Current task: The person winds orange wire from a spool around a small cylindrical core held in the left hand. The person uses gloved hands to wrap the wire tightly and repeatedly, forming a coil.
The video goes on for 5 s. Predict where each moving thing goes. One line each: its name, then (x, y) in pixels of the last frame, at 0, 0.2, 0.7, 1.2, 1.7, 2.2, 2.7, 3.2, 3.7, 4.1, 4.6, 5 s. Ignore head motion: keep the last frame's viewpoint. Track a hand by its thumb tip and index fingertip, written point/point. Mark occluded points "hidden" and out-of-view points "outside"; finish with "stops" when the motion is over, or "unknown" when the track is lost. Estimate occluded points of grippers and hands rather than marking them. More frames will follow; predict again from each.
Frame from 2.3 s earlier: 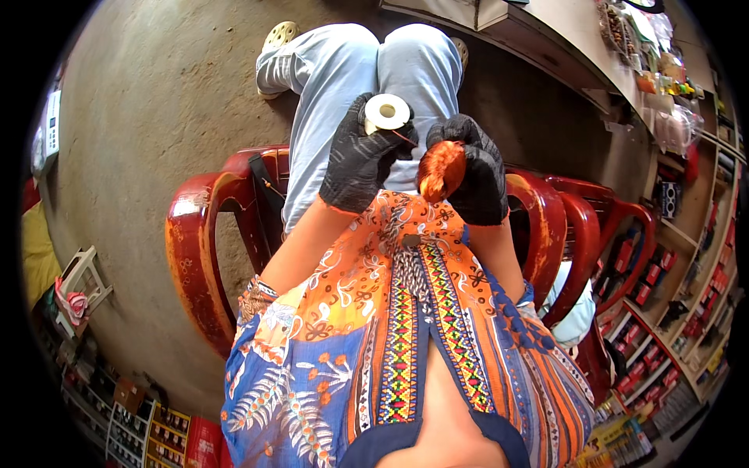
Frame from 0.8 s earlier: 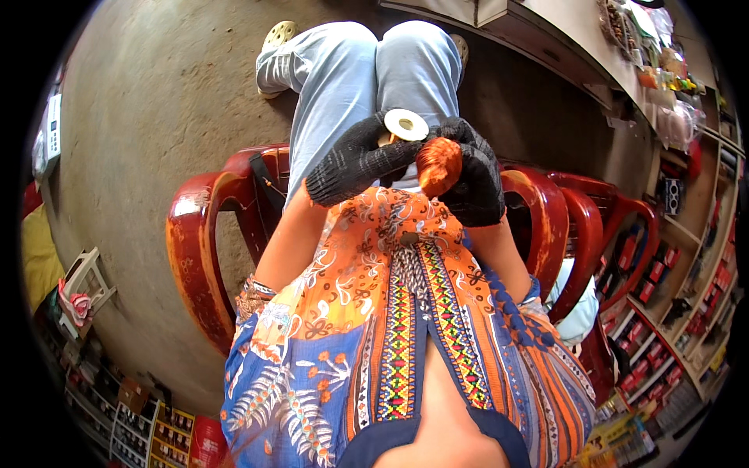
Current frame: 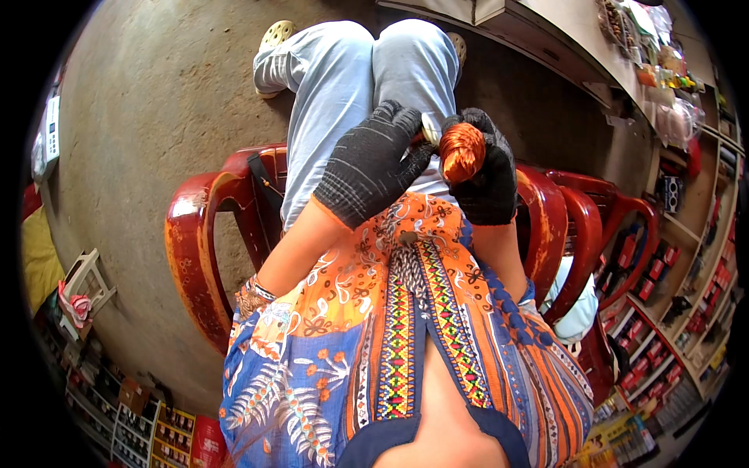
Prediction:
orange copper wire coil on a core: (461, 152) (487, 138) (472, 135) (450, 127) (437, 138) (453, 159) (442, 129) (435, 170) (477, 134) (462, 142) (445, 130) (427, 146)
small white plastic spool: (427, 131) (443, 141) hidden hidden hidden hidden hidden hidden (473, 60) (423, 88) (392, 116) (419, 143)
left hand: (424, 148)/(421, 128) (417, 155)/(442, 118) (438, 147)/(447, 121) (437, 171)/(436, 160) (428, 174)/(424, 168) (408, 151)/(429, 131) (416, 169)/(406, 163) (406, 143)/(402, 135) (425, 145)/(420, 125) (438, 147)/(455, 129) (407, 157)/(408, 147) (386, 136)/(391, 124)
right hand: (458, 149)/(450, 140) (471, 137)/(463, 126) (480, 141)/(471, 130) (475, 135)/(492, 122) (463, 150)/(464, 128) (466, 157)/(443, 147) (461, 145)/(474, 133) (461, 165)/(457, 152) (479, 135)/(466, 133) (495, 148)/(478, 130) (468, 144)/(478, 134) (448, 150)/(451, 136)

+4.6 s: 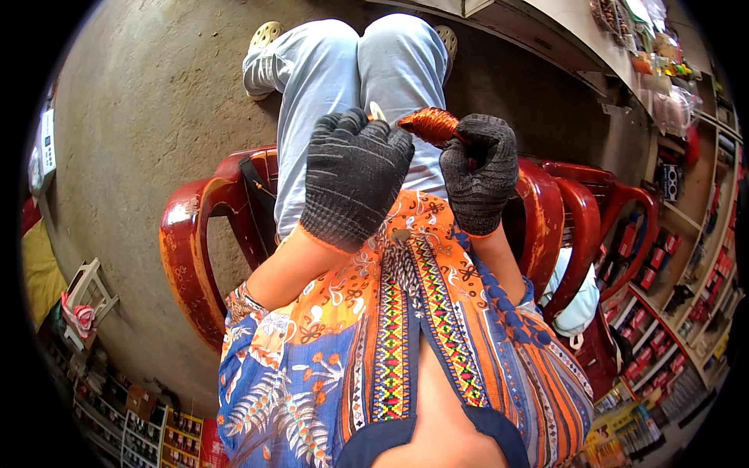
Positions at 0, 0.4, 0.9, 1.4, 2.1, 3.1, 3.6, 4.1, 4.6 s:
orange copper wire coil on a core: (431, 125) (414, 141) (452, 104) (426, 168) (446, 144) (412, 145) (444, 101) (431, 167) (436, 112)
small white plastic spool: (377, 113) (405, 139) (438, 172) (412, 148) (368, 110) hidden hidden hidden hidden
left hand: (393, 154)/(394, 144) (371, 134)/(375, 122) (428, 180)/(431, 162) (390, 142)/(389, 128) (367, 122)/(361, 109) (384, 154)/(374, 145) (415, 175)/(393, 168) (400, 127)/(385, 119) (408, 157)/(391, 153)
right hand: (455, 138)/(465, 128) (436, 146)/(439, 130) (476, 122)/(479, 107) (453, 166)/(452, 148) (464, 146)/(465, 135) (435, 149)/(436, 133) (474, 104)/(472, 94) (448, 152)/(442, 133) (457, 123)/(470, 110)

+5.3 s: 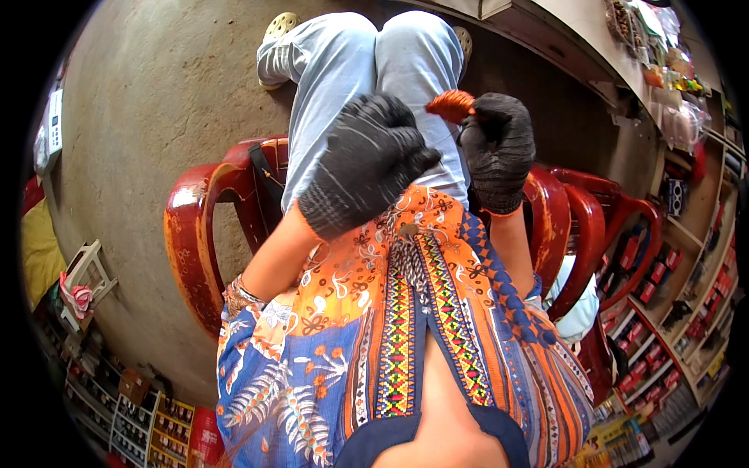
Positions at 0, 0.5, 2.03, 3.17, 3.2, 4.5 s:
orange copper wire coil on a core: (452, 106) (465, 88) (440, 117) (449, 94) (441, 107) (469, 83)
left hand: (430, 156)/(415, 145) (435, 156)/(425, 144) (423, 132)/(410, 122) (418, 127)/(408, 118) (411, 121)/(400, 114) (438, 158)/(429, 146)
right hand: (472, 118)/(480, 107) (494, 101)/(501, 86) (461, 125)/(468, 111) (474, 105)/(482, 92) (460, 116)/(469, 101) (500, 93)/(508, 82)

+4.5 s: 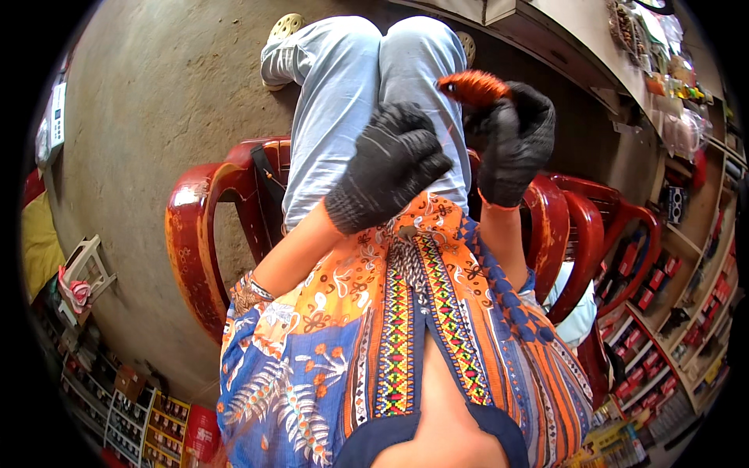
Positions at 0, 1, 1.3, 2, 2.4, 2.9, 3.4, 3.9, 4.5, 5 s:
orange copper wire coil on a core: (474, 89) (469, 113) (463, 125) (484, 117) (456, 132) (451, 131) (481, 108) (464, 115) (464, 131) (464, 147)
left hand: (441, 162)/(433, 150) (437, 209)/(419, 194) (360, 153)/(380, 147) (374, 142)/(365, 99) (447, 159)/(448, 109) (440, 156)/(451, 113) (432, 164)/(434, 142) (433, 179)/(444, 169) (457, 147)/(461, 140) (467, 104)/(461, 87)
right hand: (504, 100)/(512, 89) (489, 127)/(500, 117) (484, 134)/(493, 123) (512, 124)/(511, 113) (486, 136)/(482, 118) (492, 145)/(476, 119) (500, 110)/(477, 99) (473, 131)/(472, 94) (437, 156)/(443, 113) (438, 172)/(484, 99)

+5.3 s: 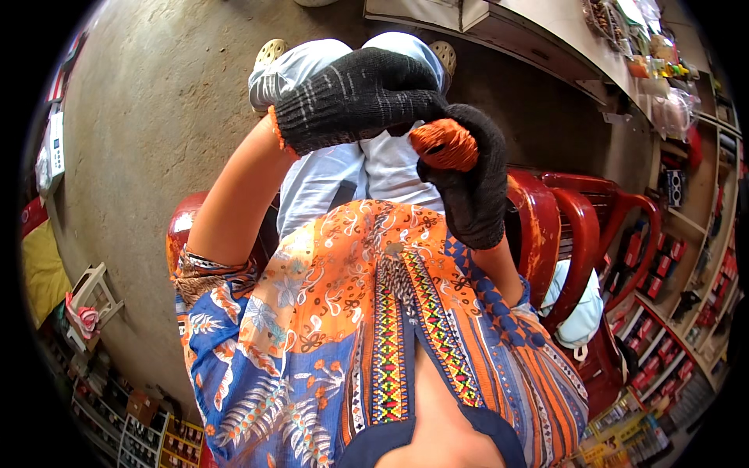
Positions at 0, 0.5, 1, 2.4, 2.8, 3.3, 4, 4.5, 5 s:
orange copper wire coil on a core: (445, 144) (490, 99) (476, 108) (456, 150) (480, 90) (457, 139) (464, 139) (450, 159) (446, 122)
left hand: (435, 111)/(431, 107) (416, 165)/(422, 155) (419, 164)/(427, 147) (444, 83)/(439, 64) (410, 163)/(415, 150) (436, 90)/(433, 84) (427, 120)/(429, 107) (437, 113)/(433, 100) (427, 171)/(424, 153)
right hand: (426, 168)/(451, 113) (508, 115)/(471, 90) (470, 129)/(489, 89) (455, 180)/(456, 114) (468, 108)/(502, 79) (436, 178)/(467, 112) (455, 171)/(477, 111) (437, 188)/(464, 137) (443, 143)/(467, 114)

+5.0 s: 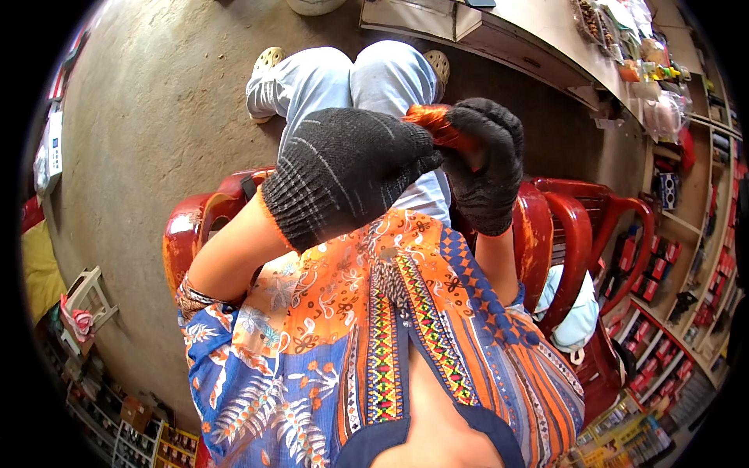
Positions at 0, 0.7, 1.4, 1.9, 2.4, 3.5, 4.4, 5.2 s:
orange copper wire coil on a core: (439, 124) (452, 109) (432, 132) (418, 148) (434, 109) (461, 128) (406, 168) (456, 148)
small white plastic spool: hidden (273, 129) (280, 133) hidden hidden (386, 150) hidden (400, 156)
left hand: (421, 170)/(418, 153) (419, 163)/(427, 154) (452, 145)/(455, 136) (439, 105)/(436, 95) (422, 148)/(416, 133) (421, 121)/(422, 112) (382, 138)/(383, 136) (417, 135)/(421, 139)
right hand: (436, 145)/(459, 115) (443, 127)/(478, 98) (459, 154)/(470, 115) (444, 160)/(454, 118) (448, 128)/(467, 112) (473, 141)/(491, 113) (431, 172)/(433, 150) (483, 138)/(470, 119)

